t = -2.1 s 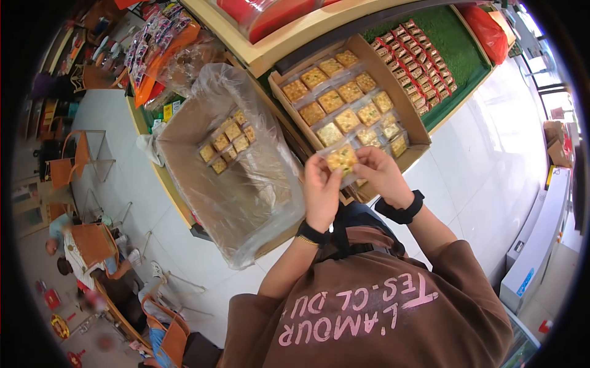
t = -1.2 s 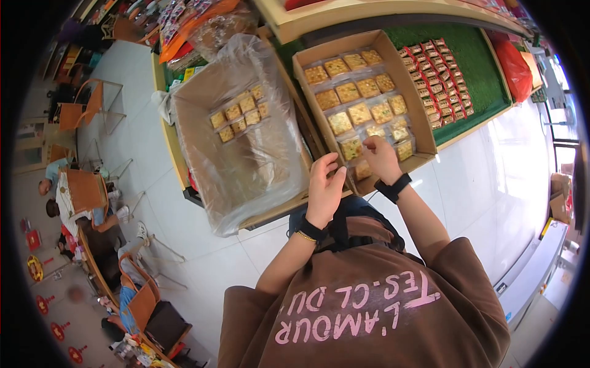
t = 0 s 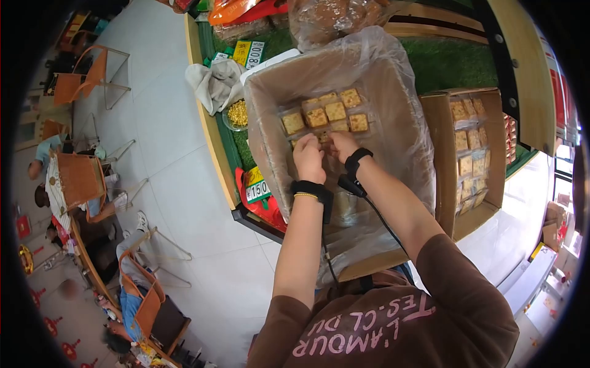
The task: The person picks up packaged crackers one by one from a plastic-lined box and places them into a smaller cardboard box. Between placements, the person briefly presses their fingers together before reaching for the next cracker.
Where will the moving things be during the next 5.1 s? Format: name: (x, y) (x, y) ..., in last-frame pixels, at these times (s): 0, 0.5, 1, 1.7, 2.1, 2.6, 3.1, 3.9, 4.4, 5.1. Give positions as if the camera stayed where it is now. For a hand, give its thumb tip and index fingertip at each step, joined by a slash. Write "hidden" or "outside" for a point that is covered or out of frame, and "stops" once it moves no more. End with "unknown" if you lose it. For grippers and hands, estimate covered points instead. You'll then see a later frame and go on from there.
wrapped square cracker: hidden (318, 127) (392, 182) (477, 197) (471, 193) stops
wrapped square cracker: hidden hidden hidden hidden hidden hidden hidden hidden (312, 127) (453, 202)
left hand: (314, 137)/(313, 134) (310, 140)/(309, 139) (383, 183)/(377, 168) (485, 213)/(477, 197) (481, 214)/(471, 202) (473, 226)/(468, 209) (365, 189)/(367, 173) (303, 141)/(301, 140) (299, 139)/(304, 137) (458, 216)/(455, 204)
right hand: (328, 132)/(327, 135) (327, 126)/(327, 125) (418, 208)/(417, 198) (479, 201)/(478, 196) (474, 196)/(472, 191) (482, 211)/(478, 204) (377, 203)/(366, 201) (307, 133)/(311, 129) (318, 132)/(321, 132) (475, 221)/(474, 211)

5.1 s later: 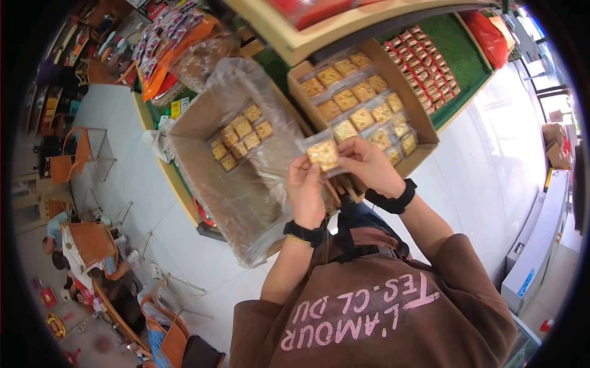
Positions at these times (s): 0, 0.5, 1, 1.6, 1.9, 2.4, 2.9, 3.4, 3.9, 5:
wrapped square cracker: (323, 155) (397, 134) stops
wrapped square cracker: (264, 131) (264, 131) (264, 131) (264, 131) (264, 131) (264, 131) (264, 131) (264, 131) (251, 154) (412, 124)
left hand: (315, 164)/(311, 155) (402, 145)/(396, 135) (405, 145)/(395, 139) (296, 170)/(299, 158) (216, 172)/(219, 162) (244, 150)/(250, 149) (251, 152)/(256, 151) (250, 153)/(255, 152) (245, 153)/(251, 147) (409, 124)/(403, 121)
right hand: (341, 161)/(339, 152) (411, 135)/(409, 128) (408, 129)/(408, 124) (292, 170)/(287, 167) (207, 172)/(208, 170) (260, 139)/(265, 138) (270, 133)/(275, 134) (272, 132)/(274, 133) (259, 159)/(261, 159) (421, 131)/(423, 121)

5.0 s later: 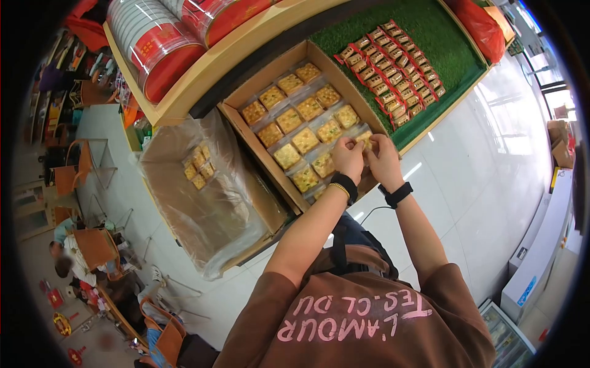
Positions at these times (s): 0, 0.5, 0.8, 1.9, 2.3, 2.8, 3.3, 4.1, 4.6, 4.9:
wrapped square cracker: (207, 150) (207, 150) (207, 150) (208, 150) (214, 150) (187, 162) (260, 193) (319, 193) stops
left hand: (359, 142)/(354, 139) (353, 152)/(349, 146) (282, 185)/(290, 174) (201, 159)/(201, 154) (204, 158)/(204, 153) (176, 166)/(178, 162) (241, 205)/(236, 196) (307, 198)/(298, 183) (270, 206)/(270, 195) (191, 217)/(195, 206)
right hand: (370, 151)/(375, 139) (356, 164)/(356, 146) (283, 207)/(279, 187) (199, 154)/(208, 145) (206, 153)/(212, 146) (179, 170)/(182, 166) (256, 203)/(256, 188) (326, 191)/(318, 182) (294, 200)/(289, 187) (197, 234)/(192, 219)

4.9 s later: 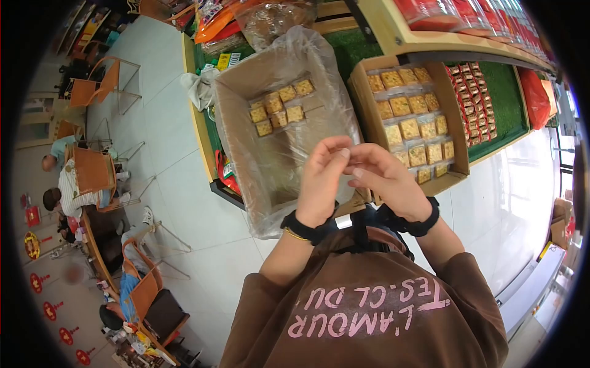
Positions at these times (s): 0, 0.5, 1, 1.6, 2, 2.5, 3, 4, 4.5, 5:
wrapped square cracker: (295, 114) (295, 114) (295, 113) (291, 113) (328, 133) (433, 159) (429, 171) (424, 172) stops
left hand: (344, 151)/(347, 142) (262, 98)/(263, 95) (291, 119)/(288, 116) (285, 114)/(285, 113) (320, 135)/(319, 125) (427, 166)/(427, 155) (431, 174)/(420, 161) (293, 121)/(299, 109) (266, 109)/(261, 104) (275, 115)/(273, 110)
right hand: (357, 173)/(348, 154) (271, 109)/(270, 106) (297, 118)/(301, 111) (292, 119)/(296, 116) (336, 142)/(335, 134) (443, 164)/(442, 152) (439, 170)/(438, 165) (299, 126)/(294, 116) (281, 107)/(284, 99) (281, 107)/(284, 103)

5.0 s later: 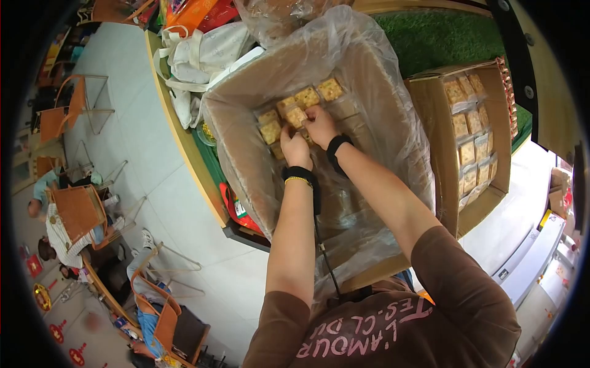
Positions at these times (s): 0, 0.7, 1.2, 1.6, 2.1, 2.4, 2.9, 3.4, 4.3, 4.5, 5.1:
wrapped square cracker: (296, 117) (364, 179) (480, 205) (491, 187) (483, 183) (488, 185) (485, 189) stops
wrapped square cracker: (301, 137) (301, 137) (301, 137) (301, 137) (301, 137) (301, 137) (301, 137) (305, 141) (313, 148) (316, 145) (475, 211)
left hand: (296, 132)/(291, 124) (361, 170)/(360, 163) (494, 212)/(492, 203) (498, 189)/(498, 181) (490, 188)/(492, 180) (499, 197)/(498, 185) (491, 221)/(490, 204) (312, 166)/(309, 154) (311, 156)/(311, 154) (317, 152)/(320, 149) (486, 230)/(483, 218)
right hand: (303, 120)/(306, 113) (387, 193)/(385, 178) (493, 217)/(492, 205) (505, 200)/(508, 190) (495, 194)/(499, 184) (498, 196)/(501, 186) (490, 233)/(493, 213) (316, 188)/(308, 159) (319, 150)/(322, 148) (328, 153)/(329, 145) (492, 223)/(491, 211)

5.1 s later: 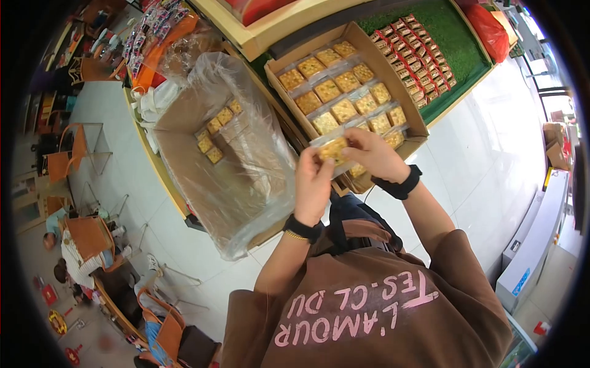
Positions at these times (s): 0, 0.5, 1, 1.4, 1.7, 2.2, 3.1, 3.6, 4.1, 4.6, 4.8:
wrapped square cracker: (333, 151) (362, 163) (356, 165) stops
wrapped square cracker: (205, 144) (205, 144) (205, 144) (205, 144) (205, 144) (205, 144) (211, 142) (285, 143) (413, 123) stops
left hand: (332, 160)/(326, 150) (360, 164)/(349, 152) (350, 169)/(344, 160) (309, 178)/(308, 167) (234, 171)/(237, 162) (199, 147)/(197, 144) (206, 145)/(208, 143) (279, 149)/(276, 137) (398, 128)/(393, 116) (396, 138)/(395, 129) (397, 138)/(395, 128)
right hand: (345, 153)/(344, 143) (372, 164)/(373, 157) (366, 160)/(366, 151) (312, 180)/(309, 172) (237, 184)/(235, 175) (208, 143)/(210, 135) (209, 146)/(212, 142) (291, 145)/(292, 129) (422, 125)/(422, 113) (420, 132)/(417, 117) (417, 128)/(416, 109)

